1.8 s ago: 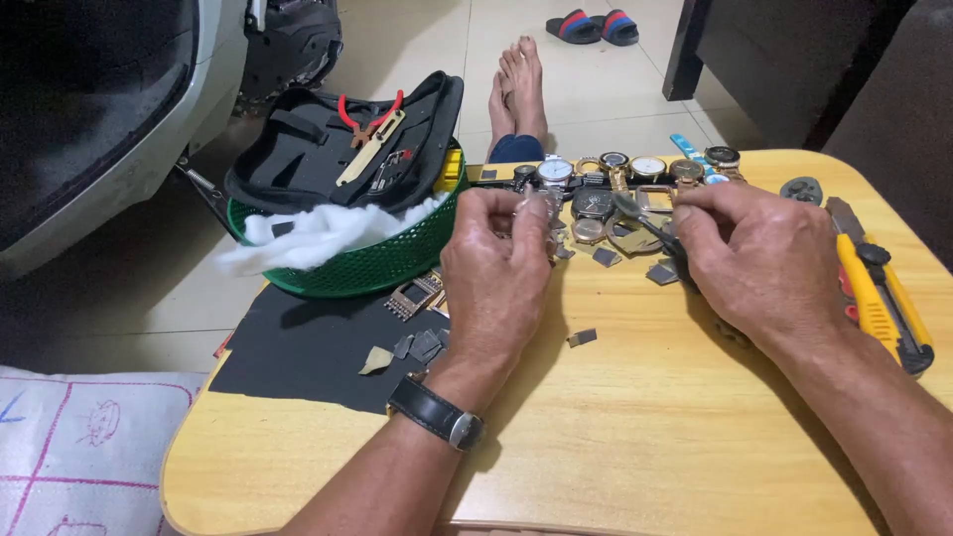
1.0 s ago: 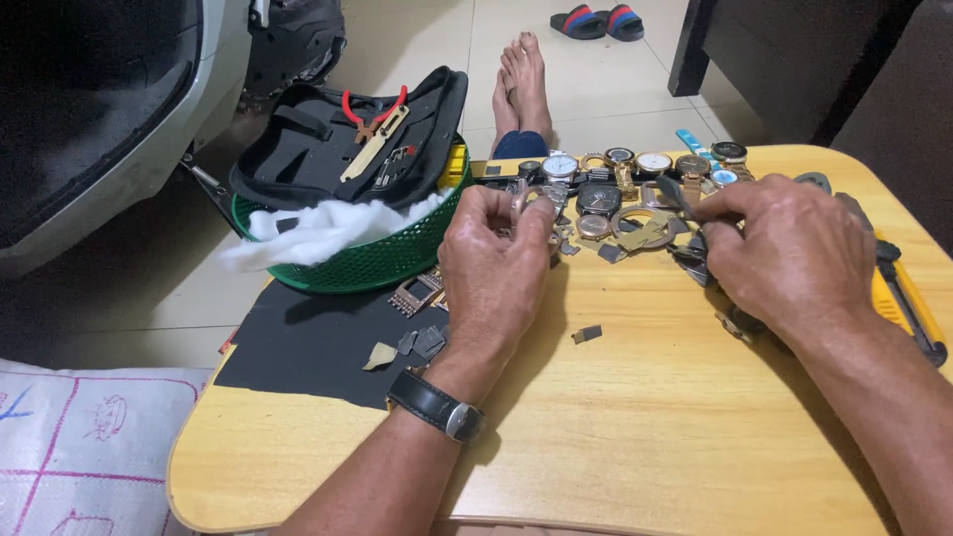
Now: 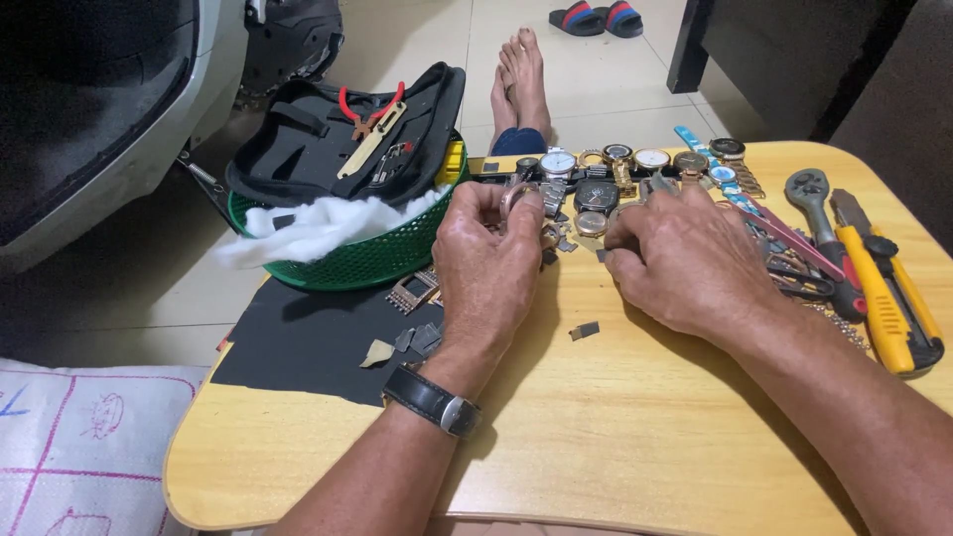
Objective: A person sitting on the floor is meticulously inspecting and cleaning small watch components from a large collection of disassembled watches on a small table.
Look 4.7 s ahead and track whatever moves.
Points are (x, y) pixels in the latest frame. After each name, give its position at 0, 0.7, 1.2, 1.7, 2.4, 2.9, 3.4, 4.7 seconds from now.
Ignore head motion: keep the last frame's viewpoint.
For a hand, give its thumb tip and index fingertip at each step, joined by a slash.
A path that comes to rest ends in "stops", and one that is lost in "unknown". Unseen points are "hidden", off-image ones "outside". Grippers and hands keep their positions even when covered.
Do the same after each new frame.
rose-gold round watch case: (517, 201) (584, 246) (630, 297) (591, 249) (605, 261) (598, 260) stops
small gray sandpaper scrap: hidden (623, 234) (632, 238) (637, 234) (615, 240) (611, 243) (617, 244) (612, 252)
left hand: (530, 202)/(522, 205) (597, 257)/(591, 248) (646, 306)/(640, 316) (607, 257)/(604, 266) (612, 270)/(618, 266) (608, 274)/(612, 266) (609, 279)/(612, 277) (601, 277)/(606, 273)
right hand: (623, 258)/(623, 250) (649, 227)/(647, 208) (655, 238)/(645, 209) (666, 224)/(661, 197) (625, 241)/(628, 222) (618, 244)/(618, 234) (630, 246)/(624, 234) (626, 254)/(626, 235)

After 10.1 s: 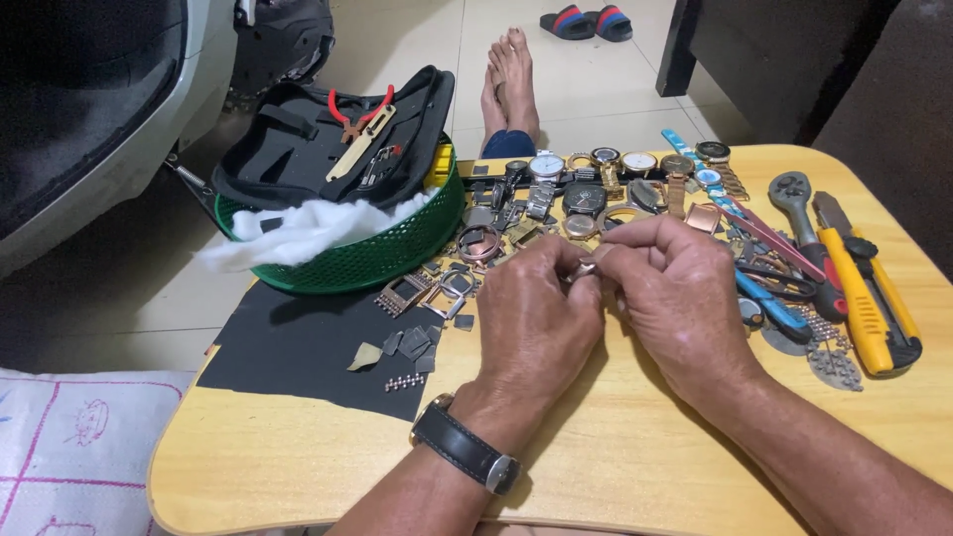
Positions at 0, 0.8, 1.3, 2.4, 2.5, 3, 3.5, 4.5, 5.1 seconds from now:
small gray sandpaper scrap: (591, 259) (593, 260) (597, 259) (600, 253) (603, 252) (601, 252) (606, 246) (585, 263) (590, 240)
right hand: (604, 260)/(602, 239) (606, 256)/(604, 240) (606, 259)/(605, 239) (611, 252)/(609, 233) (613, 250)/(611, 230) (612, 254)/(608, 234) (617, 247)/(615, 228) (602, 265)/(595, 254) (606, 250)/(591, 234)

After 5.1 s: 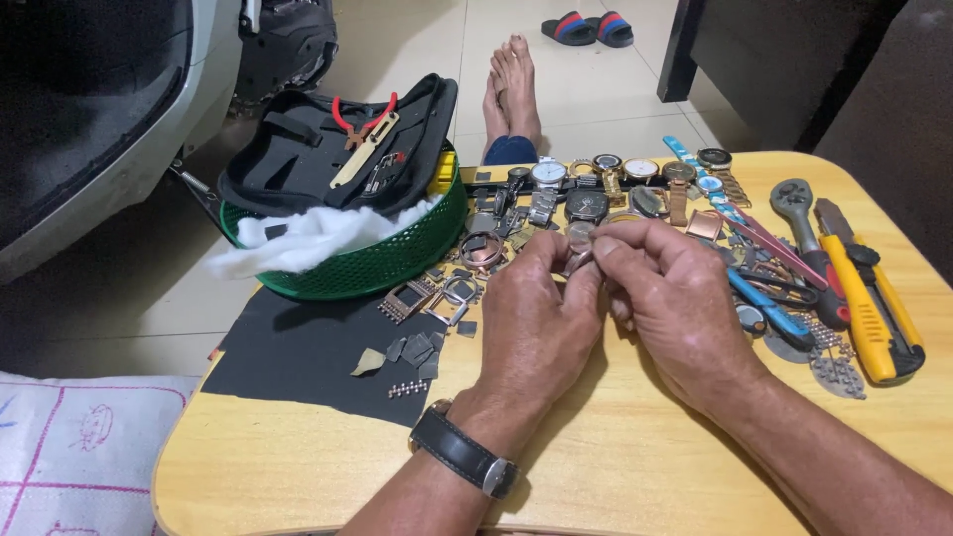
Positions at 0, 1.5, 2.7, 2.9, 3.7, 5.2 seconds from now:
rose-gold round watch case: (579, 259) (586, 254) (594, 270) (594, 272) (599, 268) (594, 262)
left hand: (593, 271)/(590, 265) (597, 261)/(572, 214) (595, 268)/(590, 235) (590, 269)/(583, 231) (606, 272)/(594, 268) (581, 266)/(587, 244)
right hand: (605, 255)/(590, 238) (613, 243)/(606, 243) (617, 244)/(601, 253) (622, 251)/(607, 257) (623, 242)/(612, 254) (614, 251)/(605, 258)

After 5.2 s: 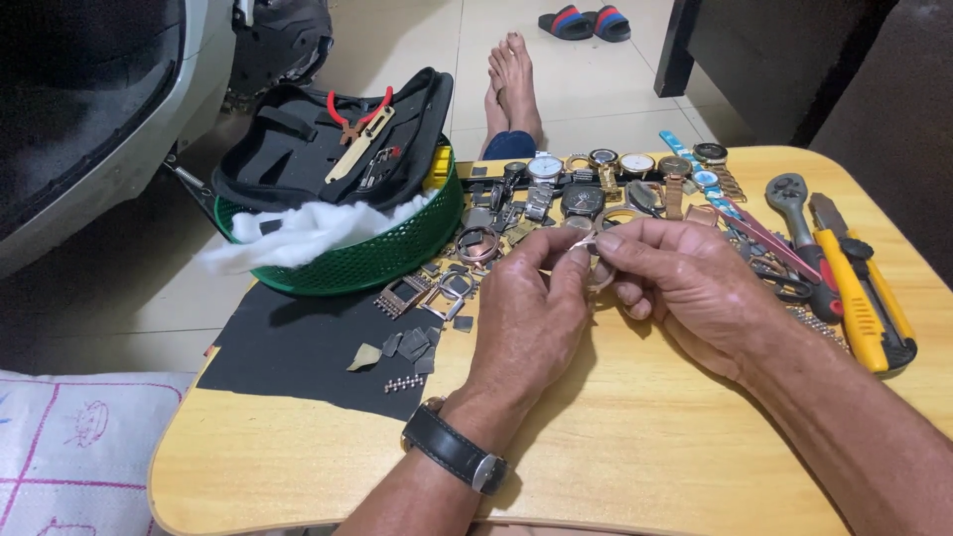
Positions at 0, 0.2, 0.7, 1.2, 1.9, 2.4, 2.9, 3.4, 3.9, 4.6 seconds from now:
left hand: (580, 261)/(586, 239) (594, 259)/(583, 238) (586, 261)/(584, 233) (595, 265)/(602, 248) (596, 268)/(605, 247) (599, 266)/(600, 255) (599, 265)/(587, 225) (597, 265)/(588, 230) (595, 264)/(587, 227) (595, 265)/(583, 223)

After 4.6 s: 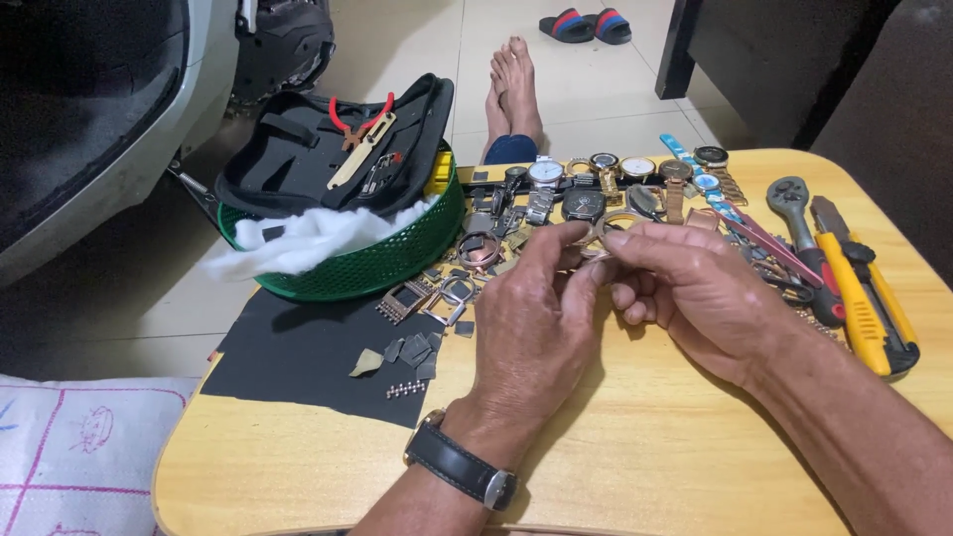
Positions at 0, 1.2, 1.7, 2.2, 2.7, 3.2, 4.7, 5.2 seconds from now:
rose-gold round watch case: (597, 256) (593, 263) (594, 265) (596, 265) (596, 268) (593, 273) stops
small gray sandpaper scrap: (600, 241) (595, 249) (596, 254) (599, 253) (588, 252) (586, 258) stops
left hand: (597, 271)/(584, 229) (592, 278)/(585, 235) (598, 280)/(591, 252) (596, 279)/(579, 236) (597, 284)/(592, 234) (595, 292)/(588, 227) (591, 294)/(580, 231) (593, 290)/(577, 229)
right hand: (617, 243)/(611, 264) (616, 246)/(609, 266) (617, 256)/(611, 268) (619, 251)/(611, 267) (612, 249)/(611, 266) (603, 259)/(607, 289) stops

